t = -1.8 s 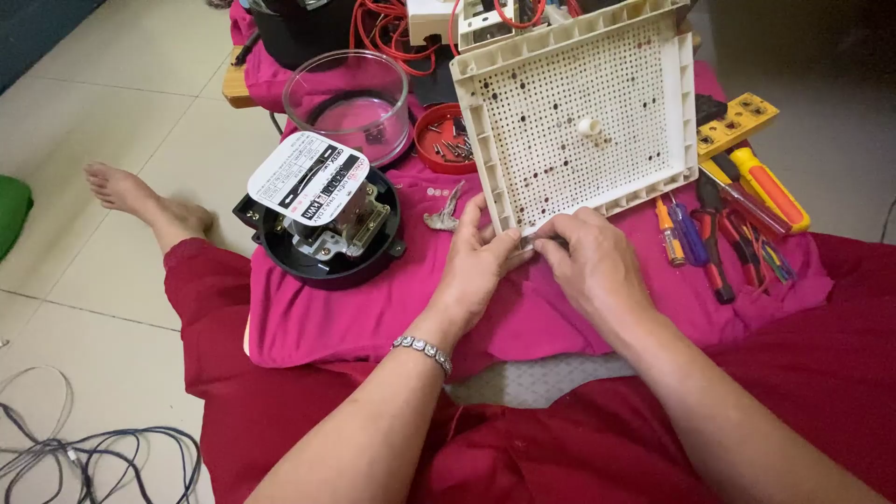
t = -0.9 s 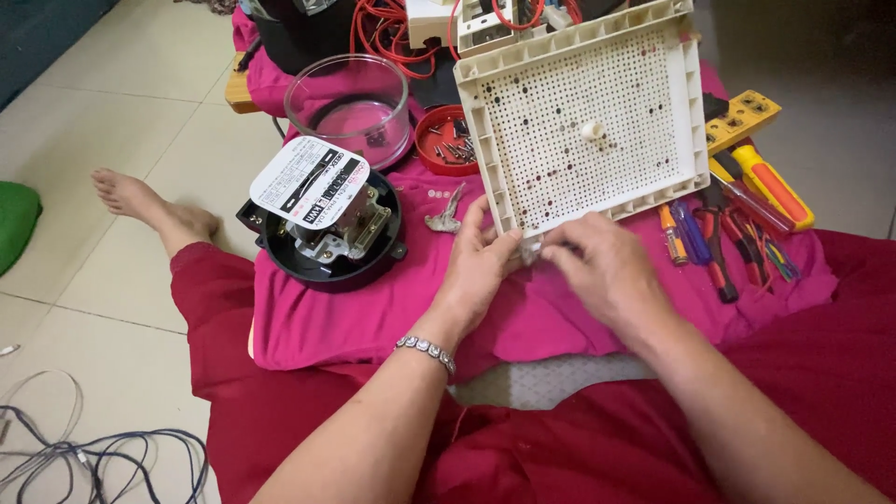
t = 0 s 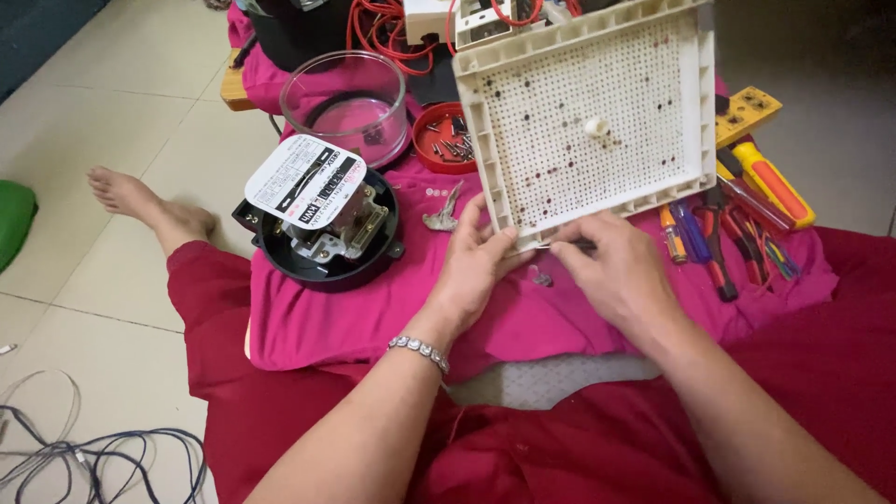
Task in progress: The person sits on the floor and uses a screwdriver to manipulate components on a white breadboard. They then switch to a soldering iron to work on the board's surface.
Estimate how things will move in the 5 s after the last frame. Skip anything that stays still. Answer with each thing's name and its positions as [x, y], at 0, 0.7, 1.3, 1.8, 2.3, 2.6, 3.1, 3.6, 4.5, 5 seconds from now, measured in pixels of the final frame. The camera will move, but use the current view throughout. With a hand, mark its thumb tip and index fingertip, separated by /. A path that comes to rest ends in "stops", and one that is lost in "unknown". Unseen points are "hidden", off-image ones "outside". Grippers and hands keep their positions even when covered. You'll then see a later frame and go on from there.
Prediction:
white perforated plastic board: [587, 122] [564, 124] [555, 121] [562, 116] [559, 116] [560, 128] [576, 148] stops
small black-handled screwdriver: [577, 246] [592, 263] [585, 257] [572, 242] [596, 243] [584, 239] [600, 224] [605, 223] [607, 224] [596, 233]
small gray scrap piece: [542, 277] [542, 277] [556, 262] [540, 241] [551, 251] [551, 251] [559, 227] [561, 232] [564, 240] [561, 243]
left hand: [510, 231]/[493, 190] [507, 226]/[488, 193] [512, 233]/[485, 189] [520, 239]/[492, 190] [518, 239]/[492, 191] [520, 236]/[483, 192] [528, 241]/[505, 211] [548, 240]/[546, 233] [549, 247]/[550, 242] [542, 245]/[541, 245]
right hand: [562, 253]/[562, 245] [578, 266]/[574, 257] [571, 269]/[559, 256] [556, 249]/[554, 238] [586, 251]/[583, 243] [560, 248]/[565, 245] [572, 222]/[573, 232] [575, 217]/[574, 224] [581, 216]/[579, 229] [614, 205]/[594, 215]

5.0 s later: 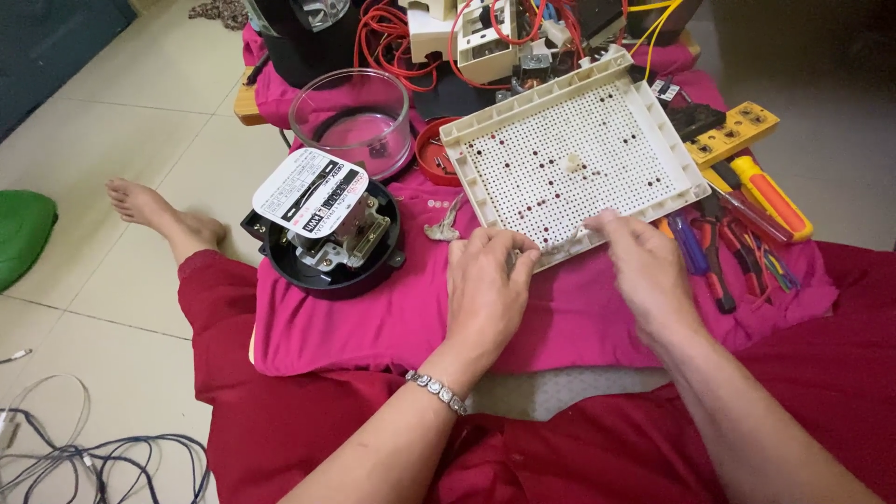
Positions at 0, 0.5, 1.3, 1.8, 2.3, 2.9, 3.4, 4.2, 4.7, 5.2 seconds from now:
white perforated plastic board: [573, 161] [570, 163] [570, 164] [570, 162] [568, 164] [572, 165] [557, 153] [543, 134] [538, 137] [532, 134]
small black-handled screwdriver: [588, 245] [578, 254] hidden hidden hidden hidden hidden [560, 259] [560, 259] [547, 269]
left hand: [535, 257]/[534, 257] [538, 256]/[539, 256] [527, 250]/[531, 251] [529, 250]/[534, 249] [533, 255]/[535, 251] [496, 239]/[477, 228] [497, 231]/[482, 223] [519, 251]/[495, 236] [516, 251]/[492, 236] [511, 250]/[488, 232]
right hand: [606, 219]/[588, 227] [569, 266]/[551, 233] [568, 266]/[550, 264] [568, 261]/[554, 257] [568, 261]/[565, 256] [575, 259]/[561, 244] [579, 259]/[562, 247] [555, 266]/[553, 264] [555, 266]/[554, 262] [542, 277]/[535, 269]

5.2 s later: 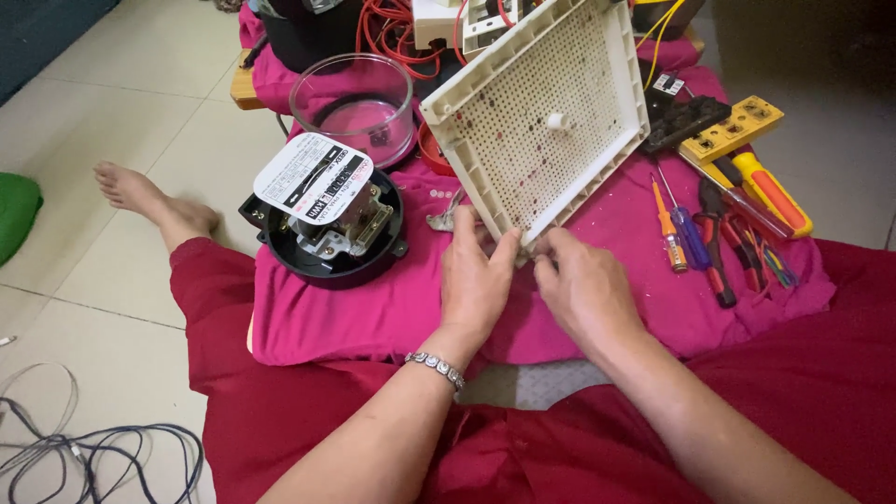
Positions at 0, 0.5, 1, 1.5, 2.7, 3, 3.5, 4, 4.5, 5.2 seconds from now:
small black-handled screwdriver: [549, 258] [571, 251] [573, 254] [571, 247] hidden hidden hidden hidden [573, 241] [574, 231]
left hand: [513, 238]/[490, 219] [513, 235]/[490, 218] [512, 234]/[491, 217] [511, 235]/[490, 217] [511, 234]/[488, 217] [510, 234]/[489, 216] [510, 233]/[489, 215] [516, 235]/[495, 217] [514, 225]/[492, 193] [517, 207]/[495, 168]
right hand: [543, 266]/[536, 258] [562, 256]/[555, 250] [562, 258]/[551, 252] [562, 251]/[552, 244] [545, 261]/[543, 259] [548, 255]/[549, 256] [550, 248]/[556, 252] [554, 239]/[557, 241] [564, 247]/[560, 240] [568, 242]/[563, 237]

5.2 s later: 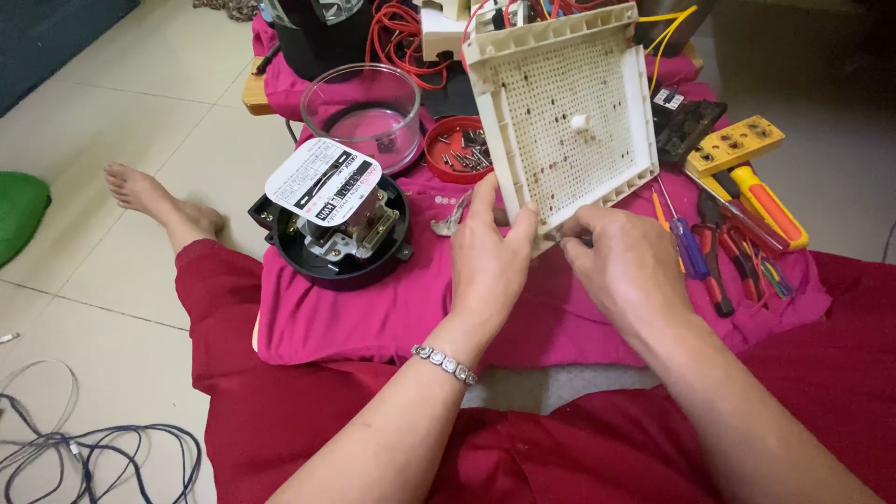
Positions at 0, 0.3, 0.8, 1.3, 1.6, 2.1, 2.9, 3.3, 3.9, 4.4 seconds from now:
small black-handled screwdriver: [580, 238] [584, 239] [575, 240] [577, 234] [578, 234] [566, 246] [554, 252] hidden hidden hidden
left hand: [526, 211]/[504, 173] [527, 213]/[505, 177] [522, 212]/[501, 177] [512, 206]/[490, 180] [517, 209]/[497, 182] [509, 226]/[492, 194] [507, 233]/[489, 202] stops
right hand: [574, 248]/[569, 244] [581, 252]/[577, 251] [565, 248]/[563, 242] [570, 248]/[565, 243] [567, 244]/[563, 238] [551, 253]/[549, 249] [549, 261]/[542, 258] [545, 257]/[543, 257] [532, 268]/[534, 269] [535, 278]/[532, 280]

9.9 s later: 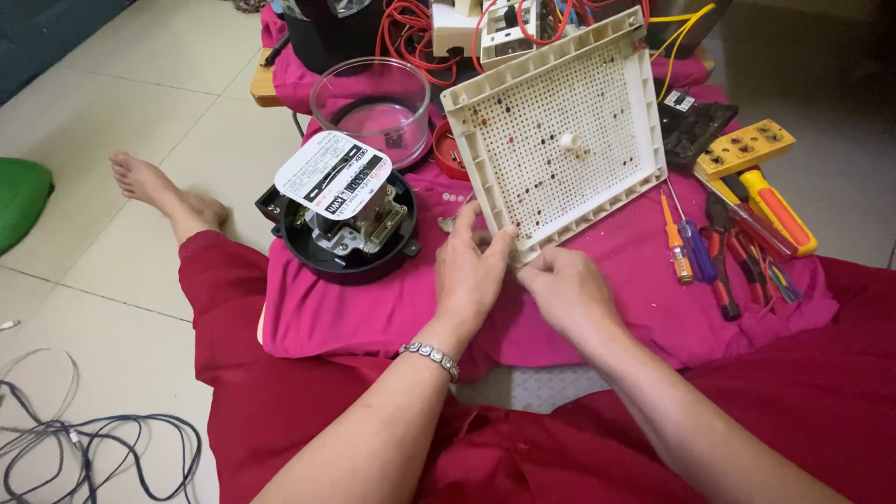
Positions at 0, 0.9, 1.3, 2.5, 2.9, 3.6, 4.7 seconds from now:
small black-handled screwdriver: hidden hidden hidden [554, 262] [548, 267] [544, 276] [539, 280]
right hand: [524, 281]/[524, 287] [521, 272]/[525, 276] [521, 275]/[526, 278] [537, 264]/[536, 255] [535, 269]/[533, 263] [530, 278]/[529, 271] [525, 282]/[524, 274]

